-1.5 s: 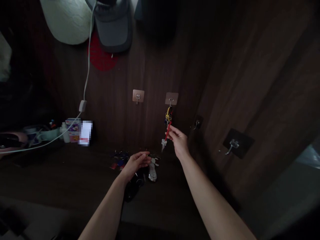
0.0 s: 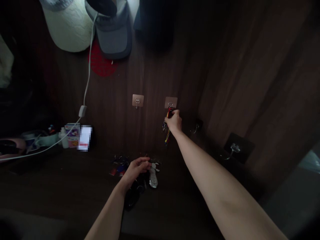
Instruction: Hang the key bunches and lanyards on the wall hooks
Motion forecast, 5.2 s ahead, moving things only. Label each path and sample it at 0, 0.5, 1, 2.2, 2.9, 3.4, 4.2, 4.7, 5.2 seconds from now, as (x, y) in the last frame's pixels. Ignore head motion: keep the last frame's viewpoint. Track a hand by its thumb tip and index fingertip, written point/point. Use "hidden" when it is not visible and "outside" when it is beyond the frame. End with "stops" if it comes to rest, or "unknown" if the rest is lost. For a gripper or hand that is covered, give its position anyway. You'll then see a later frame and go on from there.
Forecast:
left hand: (149, 162)/(150, 160) (129, 152)/(129, 151) (125, 153)/(125, 152) (131, 157)/(132, 155) (130, 155)/(129, 154) (144, 159)/(145, 152) (141, 166)/(145, 160) (139, 164)/(140, 162) (131, 155)/(131, 154)
right hand: (166, 118)/(170, 113) (167, 127)/(171, 125) (164, 151)/(166, 148) (163, 164)/(160, 162) (163, 164)/(161, 162) (159, 163)/(158, 156) (171, 165)/(170, 160) (170, 165)/(168, 159) (168, 164)/(165, 159)

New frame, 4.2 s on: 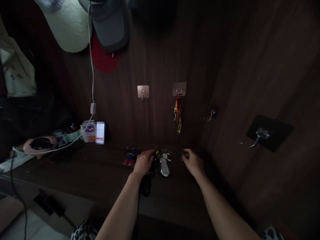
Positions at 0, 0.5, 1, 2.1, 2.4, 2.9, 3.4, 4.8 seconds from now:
key with red loop strap: hidden hidden hidden hidden (161, 152) (162, 150) (162, 154) (177, 135)
left hand: (152, 156)/(156, 151) (150, 155)/(151, 152) (141, 146)/(141, 145) (152, 147)/(150, 142) (158, 151)/(159, 143) (157, 151)/(157, 143) (157, 149)/(161, 146) (153, 144)/(151, 143)
right hand: (183, 155)/(182, 151) (182, 155)/(180, 149) (180, 155)/(177, 149) (177, 151)/(173, 148) (164, 153)/(162, 150) (164, 151)/(164, 152) (164, 152)/(162, 155) (178, 133)/(177, 137)

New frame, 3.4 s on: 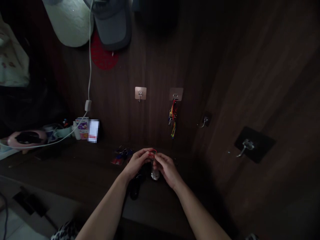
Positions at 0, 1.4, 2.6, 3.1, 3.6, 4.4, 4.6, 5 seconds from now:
key with red loop strap: (153, 157) (170, 139) (175, 110) stops
left hand: (149, 152)/(153, 149) (145, 147)/(144, 145) (151, 156)/(153, 153) (151, 157)/(152, 153) (145, 155)/(146, 151) (136, 150)/(137, 151) (139, 151)/(139, 154) (143, 157)/(137, 162)
right hand: (156, 155)/(153, 158) (171, 137)/(170, 141) (176, 107)/(175, 110) (175, 111)/(175, 114) (174, 139)/(175, 139) (173, 156)/(172, 155) stops

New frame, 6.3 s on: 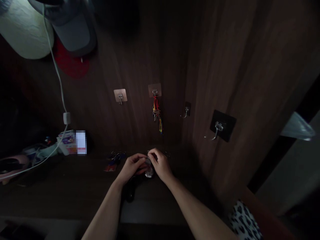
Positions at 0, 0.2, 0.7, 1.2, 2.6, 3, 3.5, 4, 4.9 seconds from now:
keys on orange lanyard: (144, 166) (144, 167) (139, 162) (146, 155) (144, 157) (142, 154) (144, 153) (156, 128) (158, 110)
left hand: (146, 158)/(146, 159) (147, 160)/(147, 158) (139, 153)/(140, 151) (143, 155)/(144, 156) (137, 151)/(140, 154) (138, 152)/(140, 151) (139, 152)/(142, 152) (136, 149)/(138, 151) (137, 150)/(140, 153)
right hand: (149, 154)/(148, 157) (151, 154)/(149, 155) (144, 155)/(146, 159) (154, 147)/(146, 152) (145, 153)/(144, 157) (145, 154)/(148, 154) (146, 154)/(146, 155) (155, 125)/(154, 123) (158, 104)/(161, 102)

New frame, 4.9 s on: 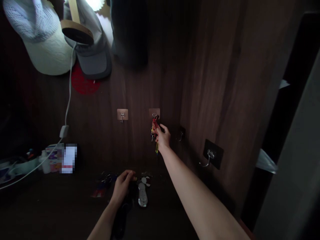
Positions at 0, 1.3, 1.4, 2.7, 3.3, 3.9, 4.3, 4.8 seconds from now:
small dark key ring: hidden hidden hidden (156, 175) (144, 179) (143, 180) (155, 169) (172, 152)
left hand: (133, 172)/(135, 175) (119, 169)/(121, 169) (117, 170)/(119, 169) (132, 179)/(135, 176) (141, 180)/(141, 184) (139, 176)/(139, 179) (128, 173)/(129, 175) (130, 177)/(131, 178)
right hand: (157, 126)/(159, 124) (161, 174)/(160, 170) (161, 174)/(161, 170) (158, 176)/(157, 178) (147, 177)/(145, 177) (142, 182)/(142, 176) (154, 172)/(153, 168) (169, 149)/(172, 149)

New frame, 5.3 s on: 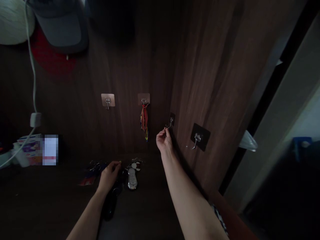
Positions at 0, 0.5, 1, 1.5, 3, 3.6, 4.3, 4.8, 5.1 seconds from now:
small silver key bunch: (135, 165) (135, 165) (135, 165) (135, 165) (127, 166) stops
left hand: (119, 165)/(121, 165) (120, 165)/(121, 165) (120, 165)/(121, 165) (119, 166)/(121, 165) (122, 161)/(122, 160) (122, 162)/(123, 161) (125, 163)/(127, 160) (124, 161)/(123, 167) (124, 161)/(123, 168)
right hand: (165, 127)/(165, 129) (162, 139)/(163, 142) (153, 151)/(156, 152) (144, 157)/(143, 157) (131, 161)/(129, 158) (125, 165)/(127, 166) (129, 161)/(130, 161) (129, 162)/(126, 164) (128, 162)/(128, 166)

